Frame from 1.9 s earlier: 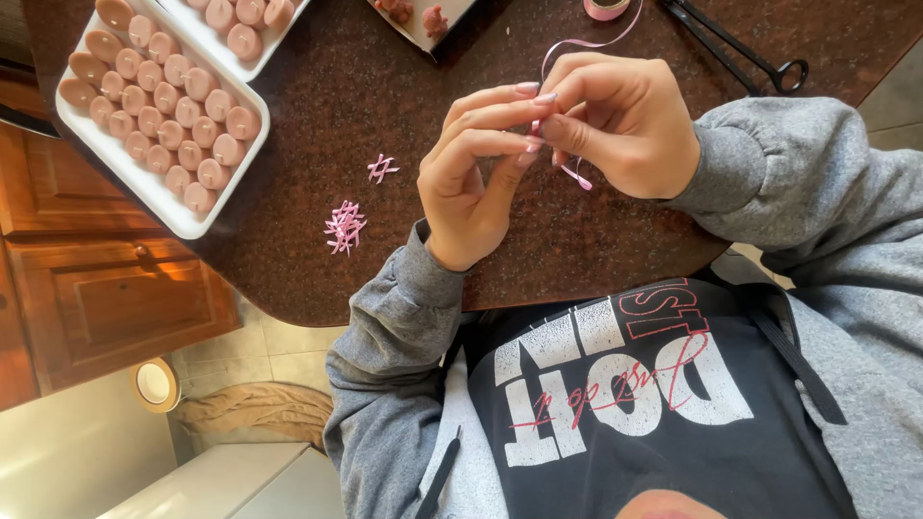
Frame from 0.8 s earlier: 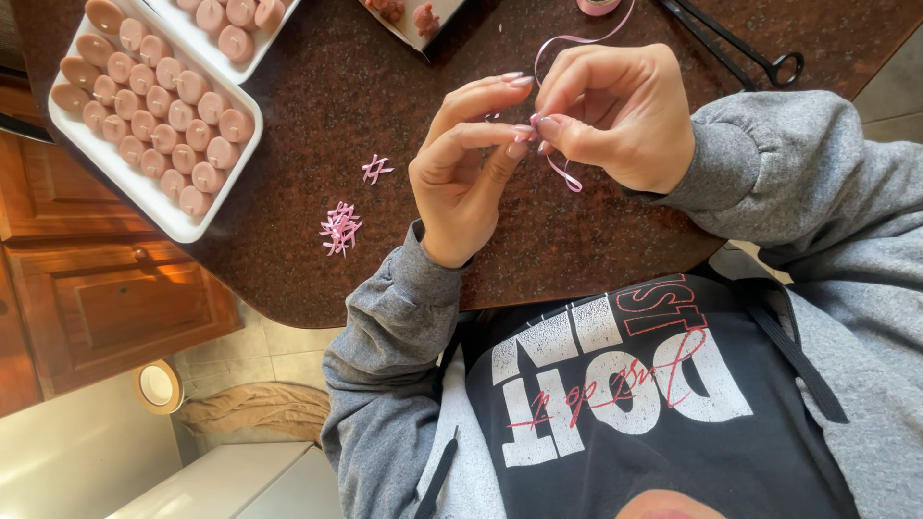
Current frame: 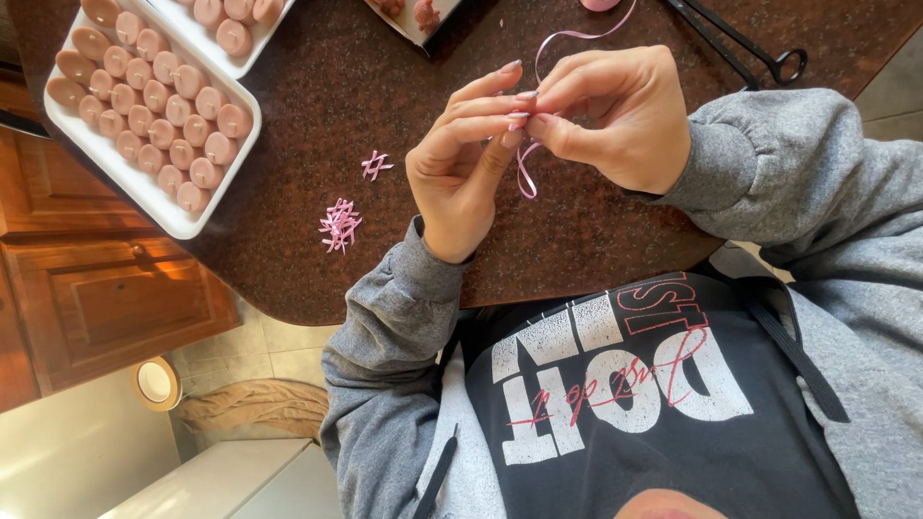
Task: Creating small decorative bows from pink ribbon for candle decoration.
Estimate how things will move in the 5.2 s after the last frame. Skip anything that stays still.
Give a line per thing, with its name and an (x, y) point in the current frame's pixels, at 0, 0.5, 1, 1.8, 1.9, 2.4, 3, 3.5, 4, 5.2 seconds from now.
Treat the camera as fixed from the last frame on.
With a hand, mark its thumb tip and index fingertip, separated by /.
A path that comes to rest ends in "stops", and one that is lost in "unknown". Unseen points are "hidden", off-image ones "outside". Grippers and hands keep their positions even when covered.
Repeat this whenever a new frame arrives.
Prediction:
pink ribbon strand: (526, 124) (535, 113) (524, 123) (532, 162) (534, 165) (528, 163) (522, 128) (518, 112) (505, 113) (517, 104)
left hand: (516, 129)/(521, 128) (521, 126)/(528, 128) (509, 123)/(514, 126) (524, 168)/(526, 173) (527, 174)/(534, 172) (526, 170)/(524, 167) (516, 149)/(517, 148) (518, 139)/(516, 143) (508, 127)/(510, 129) (510, 131)/(527, 117)
right hand: (524, 119)/(529, 120) (535, 102)/(549, 109) (529, 125)/(522, 117) (548, 181)/(527, 155) (550, 181)/(535, 162) (545, 175)/(543, 163) (524, 142)/(529, 131) (527, 127)/(530, 127) (518, 128)/(538, 124) (527, 93)/(544, 102)

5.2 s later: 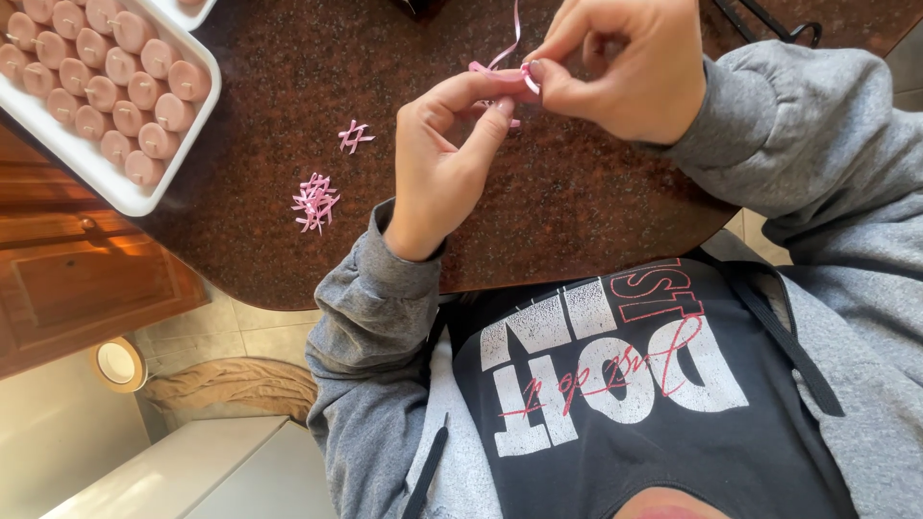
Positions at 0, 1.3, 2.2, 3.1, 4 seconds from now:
left hand: (508, 100)/(528, 84) (505, 95)/(508, 92) (502, 81)/(502, 81) (514, 77)/(521, 84) (516, 89)/(509, 63)
right hand: (526, 58)/(544, 68) (541, 42)/(548, 54) (521, 87)/(511, 31) (532, 62)/(535, 58) (527, 75)/(525, 62)

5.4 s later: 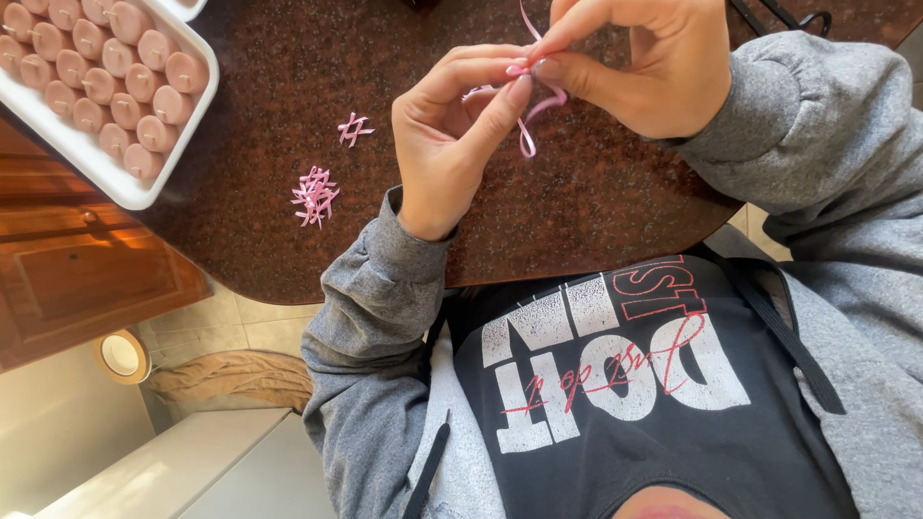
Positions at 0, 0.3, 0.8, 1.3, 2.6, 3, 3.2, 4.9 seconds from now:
pink ribbon strand: (528, 75) (531, 75) (530, 71) (531, 64) (541, 56) (525, 51) (524, 51) (537, 70)
left hand: (524, 89)/(526, 75) (517, 72)/(520, 66) (509, 71)/(514, 74) (515, 71)/(514, 56) (530, 81)/(514, 32) (502, 65)/(511, 50) (512, 76)/(484, 18) (513, 73)/(470, 30)
right hand: (531, 57)/(534, 59) (533, 56)/(546, 57) (543, 38)/(539, 39) (540, 55)/(545, 52) (540, 50)/(540, 55) (544, 42)/(539, 54) (539, 43)/(539, 54) (535, 44)/(532, 48)

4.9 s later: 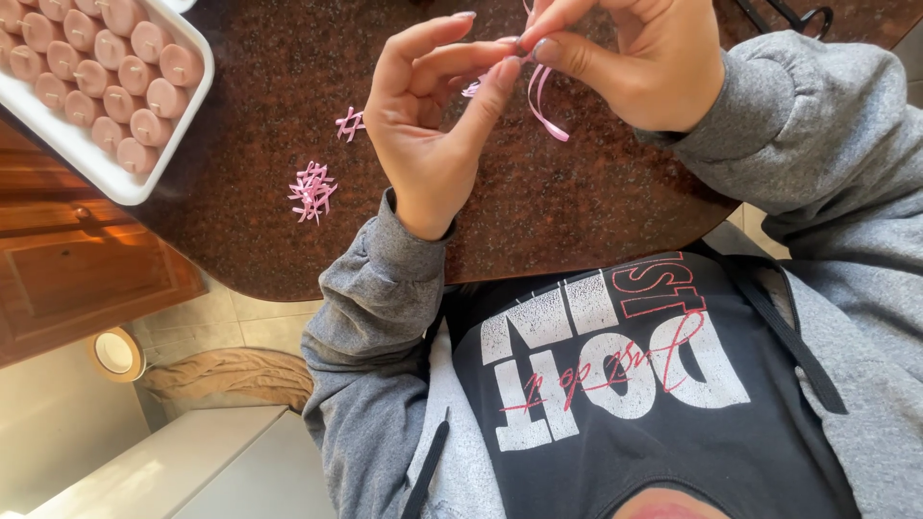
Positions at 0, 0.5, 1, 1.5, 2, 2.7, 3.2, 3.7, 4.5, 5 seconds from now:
pink ribbon strand: (534, 66) (532, 69) (532, 73) (532, 83) (542, 100) (544, 137) (554, 164) (559, 172) (536, 153) (535, 149)
black wick trimmer: (782, 14) (782, 14) (782, 14) (782, 14) (782, 14) (782, 14) (789, 51) (828, 37) (588, 217) (586, 214)
left hand: (510, 70)/(466, 26) (505, 68)/(465, 58) (525, 82)/(505, 60) (536, 105)/(535, 79) (544, 113)/(539, 131) (534, 151)/(533, 155) (496, 177)/(504, 177) (498, 192)/(507, 193) (475, 190)/(469, 210) (475, 192)/(468, 211)
right hand: (532, 40)/(529, 44) (543, 45)/(530, 30) (538, 70)/(546, 68) (533, 83)/(538, 74) (541, 103)/(551, 103) (545, 141)/(551, 136) (788, 29)/(825, 43) (815, 37)/(841, 18) (670, 255)/(641, 242) (663, 251)/(638, 241)

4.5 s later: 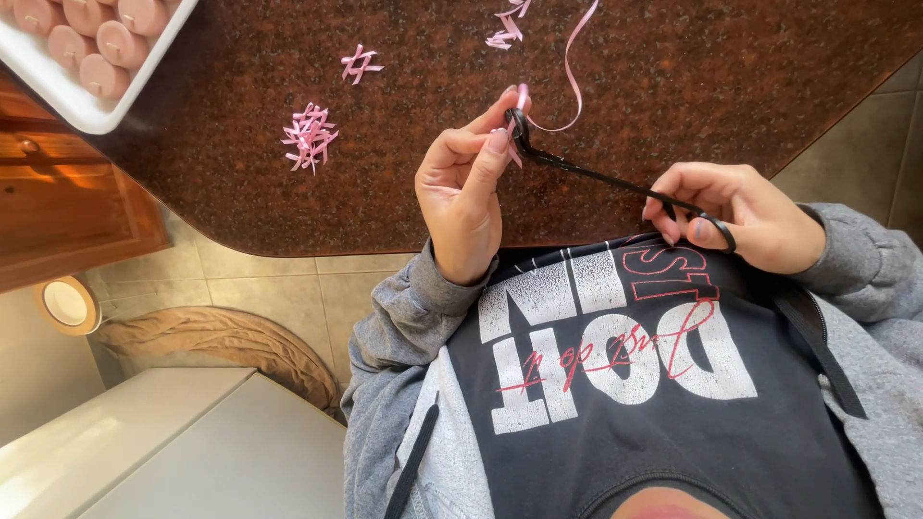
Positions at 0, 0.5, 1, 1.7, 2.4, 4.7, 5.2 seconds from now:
pink ribbon strand: (574, 101) (573, 97) (571, 101) (571, 102) (537, 81) stops
small pink ribbon bow: hidden hidden hidden hidden (499, 156) (393, 69) (435, 98)
black wick trimmer: (613, 180) (611, 177) (608, 179) (609, 182) (639, 151) (848, 17) (638, 97)
left hand: (498, 139)/(489, 160) (498, 141)/(486, 162) (499, 142)/(489, 161) (499, 142)/(486, 165) (493, 145)/(489, 166) (384, 78)/(379, 87) (430, 104)/(390, 103)
right hand: (689, 228)/(652, 216) (681, 224)/(649, 214) (676, 226)/(656, 217) (674, 228)/(657, 218) (706, 210)/(683, 193) (835, 3)/outside (700, 169)/(687, 122)

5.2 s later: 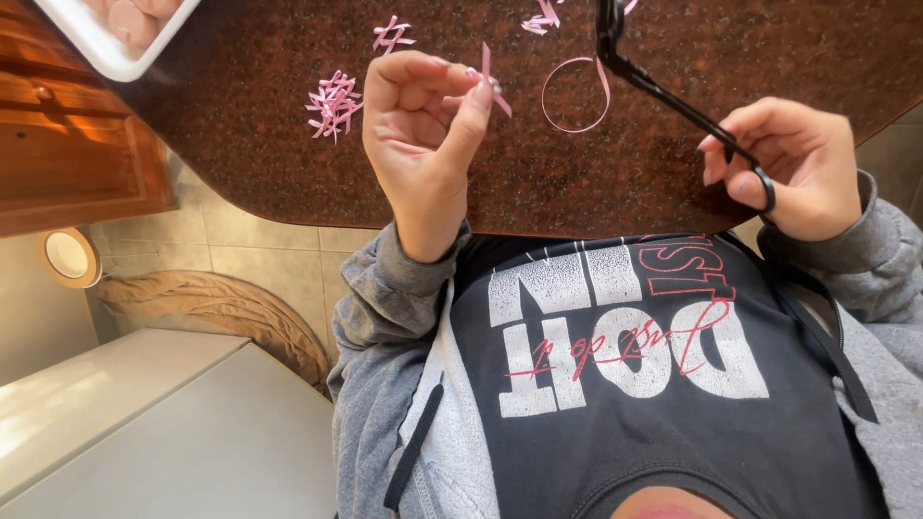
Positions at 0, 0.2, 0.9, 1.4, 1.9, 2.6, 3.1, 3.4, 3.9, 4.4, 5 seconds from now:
small pink ribbon bow: (489, 82) (483, 81) (513, 92) (521, 97) (521, 97) (554, 134) (552, 135) (551, 133) (549, 130) (545, 132) (400, 62)
black wick trimmer: (681, 107) (653, 159) (635, 165) (643, 165) (639, 164) (670, 161) (664, 163) (661, 162) (658, 161) (653, 164) (702, 74)
left hand: (482, 88)/(442, 83) (480, 95)/(437, 82) (513, 104)/(471, 99) (517, 108)/(477, 104) (518, 108)/(479, 104) (555, 140)/(549, 83) (554, 141)/(550, 85) (553, 139)/(548, 85) (553, 137)/(545, 79) (547, 136)/(542, 83) (395, 63)/(378, 48)
right hand: (731, 186)/(720, 138) (724, 231)/(687, 163) (709, 241)/(679, 171) (716, 237)/(691, 178) (705, 224)/(699, 197) (766, 234)/(718, 156) (748, 227)/(712, 174) (742, 225)/(708, 183) (735, 223)/(705, 190) (716, 216)/(712, 195) (721, 140)/(725, 122)

